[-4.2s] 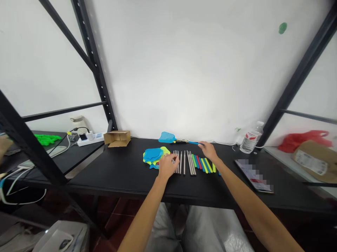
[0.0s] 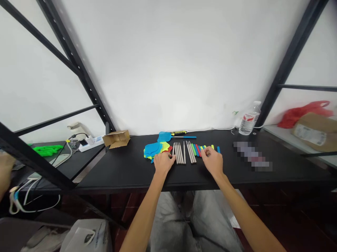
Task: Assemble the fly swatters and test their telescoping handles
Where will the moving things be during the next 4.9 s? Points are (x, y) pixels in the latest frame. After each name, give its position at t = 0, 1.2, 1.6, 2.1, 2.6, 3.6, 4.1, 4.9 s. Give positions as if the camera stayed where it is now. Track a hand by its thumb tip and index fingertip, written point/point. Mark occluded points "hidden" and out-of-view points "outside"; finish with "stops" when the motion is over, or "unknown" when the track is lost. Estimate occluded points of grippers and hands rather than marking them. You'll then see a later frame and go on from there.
metal telescoping rod: hidden (162, 144) (160, 145) (164, 146) (163, 148) (163, 149) (164, 149) (170, 153)
blue handle grip: hidden hidden (186, 159) (186, 161) (188, 158) (188, 159) (188, 159) (188, 165)
left hand: (173, 155)/(171, 158) (170, 148)/(156, 139) (169, 147)/(150, 142) (173, 150)/(168, 144) (173, 150)/(169, 149) (172, 150)/(169, 149) (174, 152)/(171, 150) (182, 162)/(179, 159)
right hand: (203, 150)/(205, 155) (204, 155)/(206, 157) (197, 162)/(196, 163) (195, 163)/(195, 164) (198, 161)/(198, 163) (197, 163)/(197, 164) (197, 162)/(197, 163) (192, 168)/(193, 168)

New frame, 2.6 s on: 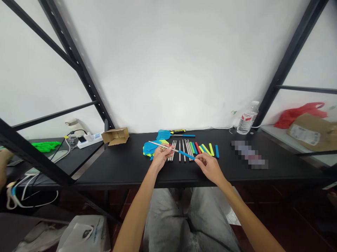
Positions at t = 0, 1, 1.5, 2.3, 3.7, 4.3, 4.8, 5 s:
metal telescoping rod: (162, 146) (162, 146) (163, 147) (169, 151) (176, 151) (179, 146) (181, 143) (181, 143)
blue handle grip: (187, 155) (186, 156) (187, 157) (187, 163) (190, 158) (195, 152) (197, 151) (197, 150)
blue swatter head: (151, 147) (151, 147) (151, 147) (151, 147) (151, 147) (153, 146) (154, 142) (156, 133)
left hand: (172, 148)/(169, 146) (172, 148)/(168, 147) (173, 149)/(170, 148) (181, 159)/(178, 156) (171, 147)/(172, 148) (157, 150)/(152, 148) (150, 143)/(149, 143) (157, 140)/(154, 141)
right hand: (196, 159)/(196, 161) (196, 160)/(196, 162) (196, 160)/(196, 161) (191, 166)/(191, 166) (197, 158)/(196, 162) (202, 152)/(198, 154) (205, 150)/(199, 154) (205, 150)/(200, 155)

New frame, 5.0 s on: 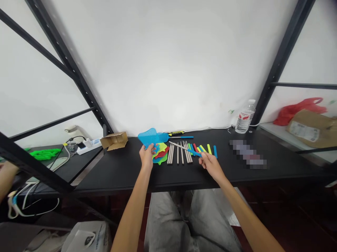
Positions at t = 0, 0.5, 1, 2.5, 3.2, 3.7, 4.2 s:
metal telescoping rod: (179, 146) (177, 151) (176, 150) (179, 149) (173, 135) stops
blue handle grip: (195, 153) (193, 155) (193, 155) (194, 154) (184, 134) stops
blue swatter head: (152, 137) (157, 143) (156, 143) (158, 142) (160, 137) (160, 140) (160, 140)
left hand: (154, 143)/(152, 145) (164, 145)/(165, 147) (163, 145)/(164, 147) (168, 146)/(169, 151) (156, 143)/(154, 139) (156, 148)/(158, 149) (158, 148)/(160, 150)
right hand: (202, 152)/(198, 157) (200, 154)/(196, 157) (200, 154)/(196, 158) (200, 154)/(196, 160) (186, 132)/(185, 135) (180, 133)/(179, 132) (177, 135)/(176, 133)

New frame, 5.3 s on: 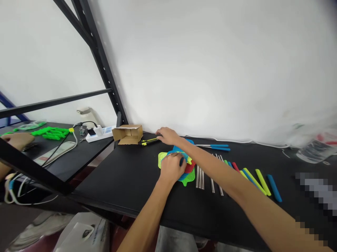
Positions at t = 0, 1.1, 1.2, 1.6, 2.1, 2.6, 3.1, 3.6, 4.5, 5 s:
metal telescoping rod: hidden hidden hidden hidden hidden (226, 167) (192, 156) (196, 166) (201, 168) (212, 172)
blue handle grip: (251, 181) (251, 181) (251, 181) (255, 182) (257, 180) (260, 179) (236, 175) (231, 183) (232, 185) (234, 182)
left hand: (184, 160)/(183, 159) (183, 171)/(177, 161) (186, 171)/(181, 166) (242, 189)/(232, 185) (233, 184)/(230, 181) (235, 185)/(235, 181) (211, 163)/(208, 166) (215, 171)/(209, 169) (228, 182)/(222, 185) (207, 165)/(205, 167)
right hand: (159, 138)/(157, 136) (260, 181)/(260, 181) (257, 183)/(260, 183) (260, 191)/(265, 194) (265, 194)/(268, 194) (268, 191)/(270, 194) (252, 191)/(244, 186) (249, 196)/(241, 190) (247, 196)/(239, 187) (251, 192)/(242, 186)

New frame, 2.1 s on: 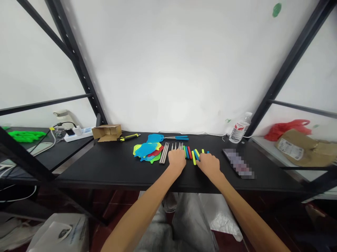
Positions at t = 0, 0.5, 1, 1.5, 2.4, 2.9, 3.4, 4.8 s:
metal telescoping rod: hidden (179, 148) (154, 142) (156, 147) (160, 149) (167, 151) (168, 151) (175, 147)
blue handle grip: (197, 155) (198, 153) (183, 152) (179, 157) (181, 158) (182, 156) (182, 157) (186, 157)
left hand: (182, 158)/(182, 157) (183, 159)/(184, 157) (166, 145)/(166, 148) (166, 148)/(166, 150) (173, 153)/(172, 157) (161, 145)/(163, 148) (165, 147)/(166, 148) (142, 157)/(140, 154)
right hand: (199, 161)/(202, 161) (200, 158)/(202, 161) (187, 158)/(187, 157) (186, 161)/(185, 160) (186, 162)/(184, 159) (188, 159)/(187, 158) (187, 160)/(185, 160) (188, 157)/(183, 159)

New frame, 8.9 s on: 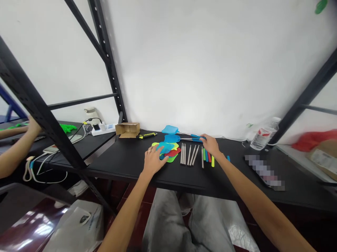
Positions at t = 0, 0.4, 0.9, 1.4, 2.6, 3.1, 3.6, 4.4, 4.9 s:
blue swatter head: (170, 130) (170, 137) stops
metal telescoping rod: (203, 157) (203, 157) (203, 157) (203, 157) (202, 150) (186, 139) (169, 140) (175, 144) (175, 143)
blue handle grip: (207, 155) (207, 155) (207, 155) (207, 155) (205, 152) (207, 146) (198, 150) (197, 154) (196, 153)
left hand: (168, 156)/(166, 148) (169, 160)/(168, 154) (166, 158)/(166, 155) (177, 157)/(177, 156) (198, 154)/(198, 159) (191, 144)/(188, 141) (185, 142)/(180, 143) (188, 146)/(183, 146) (188, 146)/(184, 147)
right hand: (201, 138)/(199, 137) (197, 138)/(196, 137) (200, 136)/(199, 133) (215, 154)/(215, 155) (208, 156)/(210, 154) (211, 151)/(209, 152) (204, 155)/(203, 154) stops

